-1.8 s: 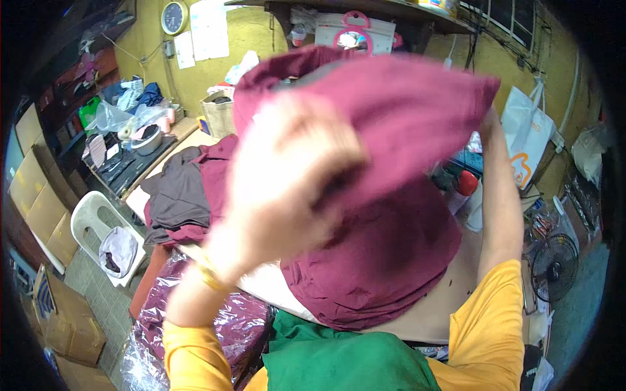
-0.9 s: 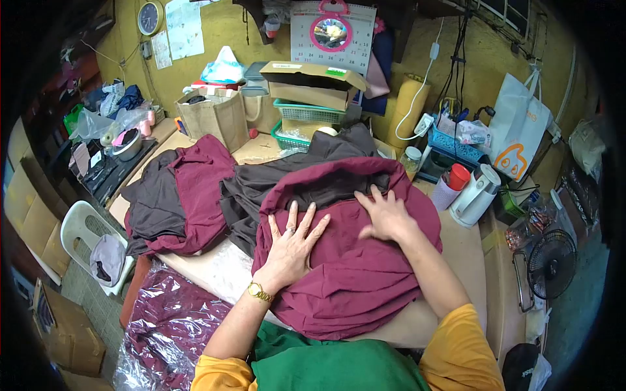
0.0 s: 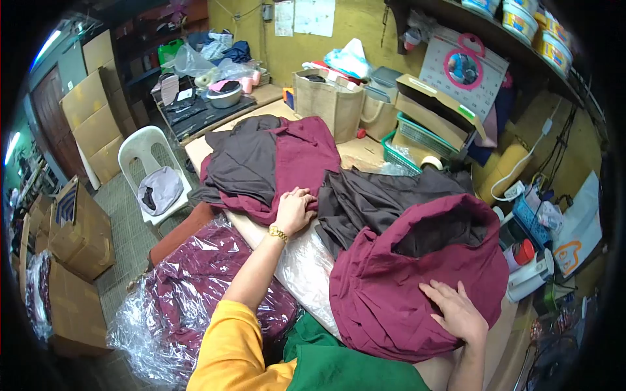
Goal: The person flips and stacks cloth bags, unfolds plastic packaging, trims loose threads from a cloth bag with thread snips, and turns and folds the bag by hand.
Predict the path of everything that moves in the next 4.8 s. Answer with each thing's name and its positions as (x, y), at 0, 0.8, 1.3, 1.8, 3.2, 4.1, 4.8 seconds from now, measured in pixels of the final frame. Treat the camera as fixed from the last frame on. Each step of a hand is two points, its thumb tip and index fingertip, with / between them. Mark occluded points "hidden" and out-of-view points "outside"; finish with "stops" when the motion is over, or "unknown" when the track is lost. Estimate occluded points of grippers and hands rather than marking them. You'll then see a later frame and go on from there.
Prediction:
maroon cloth bag with gray lining: (274, 166) (327, 203) (400, 188) (524, 249) (440, 283) stops
maroon cloth bag with gray lining: hidden hidden hidden (278, 172) (278, 172) (317, 201) (404, 142)
left hand: (312, 212)/(313, 196) (345, 216)/(331, 178) (289, 142)/(308, 109) (472, 323)/(502, 314) (367, 288)/(373, 275) (270, 178)/(272, 146) (313, 107)/(345, 125)
right hand: (429, 320)/(427, 285) (362, 200)/(353, 166) (472, 85)/(459, 70) (563, 237)/(552, 222) (502, 302)/(507, 283) (397, 118)/(399, 111) (505, 29)/(480, 30)

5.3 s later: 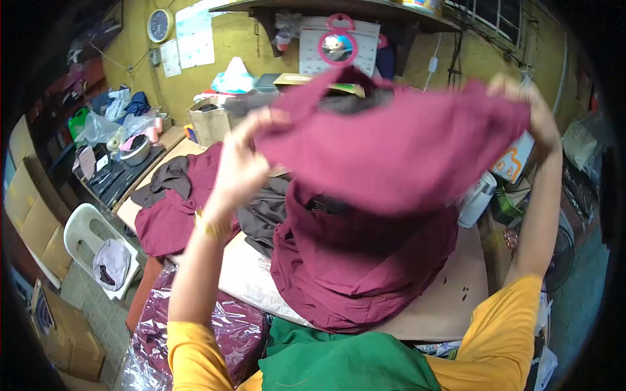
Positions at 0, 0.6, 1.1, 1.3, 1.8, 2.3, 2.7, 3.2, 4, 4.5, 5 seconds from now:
maroon cloth bag with gray lining: (386, 142) (353, 228) (353, 228) (353, 228) (353, 228) (353, 228) (353, 228) (353, 228) (353, 228) hidden hidden
maroon cloth bag with gray lining: (178, 200) (178, 200) (178, 200) (176, 192) (218, 123) (202, 188) (236, 179) (210, 163) (215, 80) (358, 233) (358, 233)
left hand: (283, 153)/(287, 125) (316, 268)/(328, 227) (218, 203)/(210, 192) (219, 200)/(215, 195) (207, 52)/(202, 50) (227, 82)/(219, 69) (143, 145)/(124, 128) (165, 200)/(170, 202) (83, 96)/(94, 89) (362, 328)/(364, 308) (322, 243)/(340, 220)
right hand: (505, 112)/(488, 102) (378, 233)/(377, 188) (392, 249)/(379, 211) (387, 254)/(369, 217) (283, 180)/(301, 94) (235, 111)/(253, 48) (269, 104)/(250, 93) (314, 64)/(303, 59) outside/(353, 6) (464, 213)/(462, 211) (367, 220)/(374, 183)

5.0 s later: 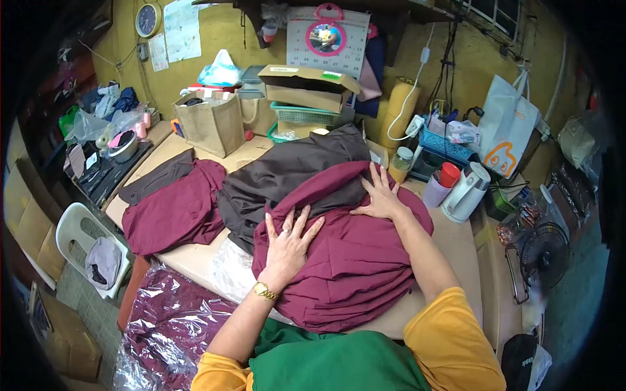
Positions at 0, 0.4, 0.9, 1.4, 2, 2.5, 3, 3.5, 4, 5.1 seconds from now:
maroon cloth bag with gray lining: (176, 203) (176, 203) (178, 225) (207, 107) (336, 222) stops
maroon cloth bag with gray lining: hidden hidden hidden (190, 200) (190, 200) (190, 200) (181, 197) (184, 197) (221, 176) (311, 57)
left hand: (305, 241)/(323, 217) (203, 219)/(199, 210) (224, 194)/(215, 183) (134, 172)/(118, 164) (364, 255)/(344, 201) (305, 225)/(300, 205) (201, 200)/(198, 197) (193, 185)/(191, 183) (234, 153)/(212, 109) (188, 126)/(196, 74)
right hand: (353, 217)/(361, 177) (372, 215)/(364, 178) (246, 215)/(217, 180) (316, 34)/(299, 26) (436, 203)/(430, 165) (359, 202)/(350, 162) (369, 230)/(351, 195) (347, 233)/(328, 203) (242, 121)/(232, 99) (458, 43)/(455, 29)

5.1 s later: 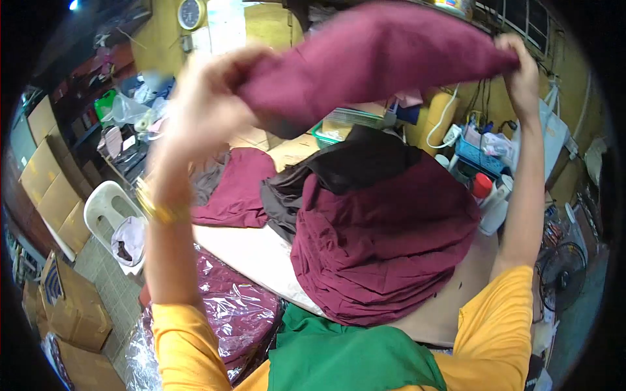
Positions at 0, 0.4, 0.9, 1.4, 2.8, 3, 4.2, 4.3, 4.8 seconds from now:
maroon cloth bag with gray lining: (372, 64) (358, 218) (358, 218) (358, 218) hidden hidden hidden hidden hidden
maroon cloth bag with gray lining: (230, 186) (230, 186) (230, 186) (211, 171) (374, 218) (374, 218) hidden hidden hidden
stack of maroon and gray cloth bags: (377, 230) (377, 230) (377, 230) (377, 230) (377, 230) (377, 230) (382, 221) (382, 222) (394, 229)
left hand: (269, 109)/(280, 65) (406, 264)/(400, 200) (264, 211)/(257, 195) (226, 142)/(226, 146) (341, 221)/(332, 186) (335, 212)/(326, 180) (314, 214)/(316, 222) (316, 214)/(319, 223) (327, 244)/(326, 250)
right hand: (494, 59)/(491, 46) (489, 206)/(488, 176) (412, 207)/(403, 172) (341, 175)/(326, 136) (411, 215)/(402, 201) (409, 208)/(405, 194) (446, 263)/(438, 259) (447, 258)/(439, 255) (462, 264)/(455, 260)

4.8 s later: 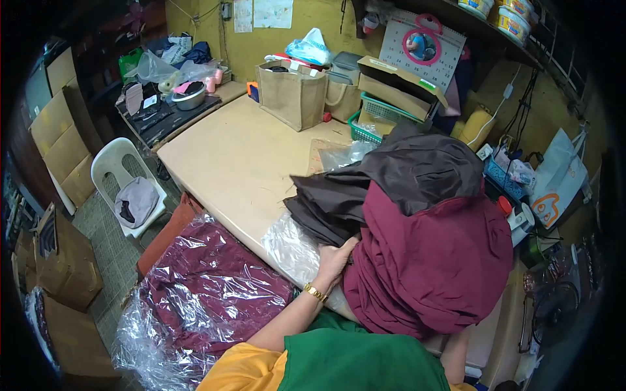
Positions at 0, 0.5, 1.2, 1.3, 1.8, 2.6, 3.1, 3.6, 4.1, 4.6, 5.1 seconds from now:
stack of maroon and gray cloth bags: (421, 235) (419, 230) (390, 198) (378, 216) (389, 227) (415, 254) (413, 183) (282, 95) (276, 143) (278, 149) (277, 150)
clear plastic bag: hidden hidden hidden hidden hidden (360, 199) (360, 199) (360, 199) (360, 199) (360, 199) (357, 219)
left hand: (359, 238)/(353, 245) (356, 223)/(361, 227) (322, 213)/(324, 215) (319, 239)/(316, 241) (267, 192)/(282, 191) (338, 213)/(333, 213) (337, 91)/(343, 73) (173, 93)/(172, 88) (192, 156)/(192, 153) (196, 157)/(197, 154) (143, 147)/(146, 140)
right hand: (475, 280)/(467, 275) (467, 281)/(460, 276) (462, 255)/(455, 249) (454, 258)/(447, 252) (464, 268)/(458, 262) (470, 284)/(464, 278) (483, 202)/(473, 191) (332, 117)/(324, 110) (331, 159)/(333, 154) (365, 205)/(379, 189) (395, 204)/(407, 199)

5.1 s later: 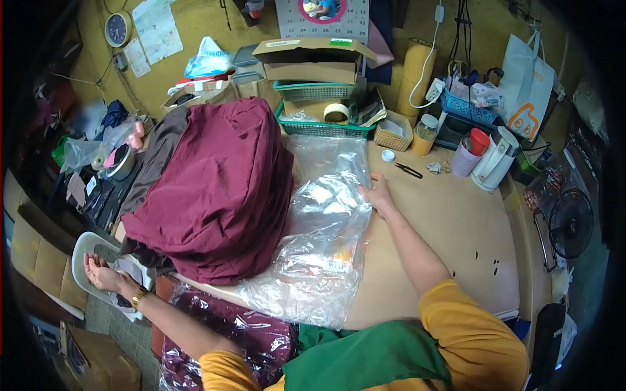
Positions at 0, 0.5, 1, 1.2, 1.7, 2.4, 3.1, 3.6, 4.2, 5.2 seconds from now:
clear plastic bag: (323, 225) (324, 238) (354, 228) (389, 241) (383, 244) (392, 236) (392, 252) (381, 255) (375, 260) (372, 246)
left hand: (92, 256)/(92, 247) (232, 242)/(201, 220) (376, 285)/(370, 282) (385, 267)/(379, 255) (359, 242)/(345, 219) (427, 296)/(426, 292) (351, 243)/(347, 242) (334, 236)/(340, 237) (329, 223)/(324, 216) (339, 236)/(340, 220)
right hand: (359, 186)/(371, 174) (372, 269)/(379, 243) (386, 264)/(387, 249) (417, 262)/(413, 245) (430, 255)/(429, 245) (382, 252)/(388, 231) (383, 277)/(409, 236) (409, 284)/(405, 267) (411, 305)/(407, 279) (410, 316)/(388, 323)

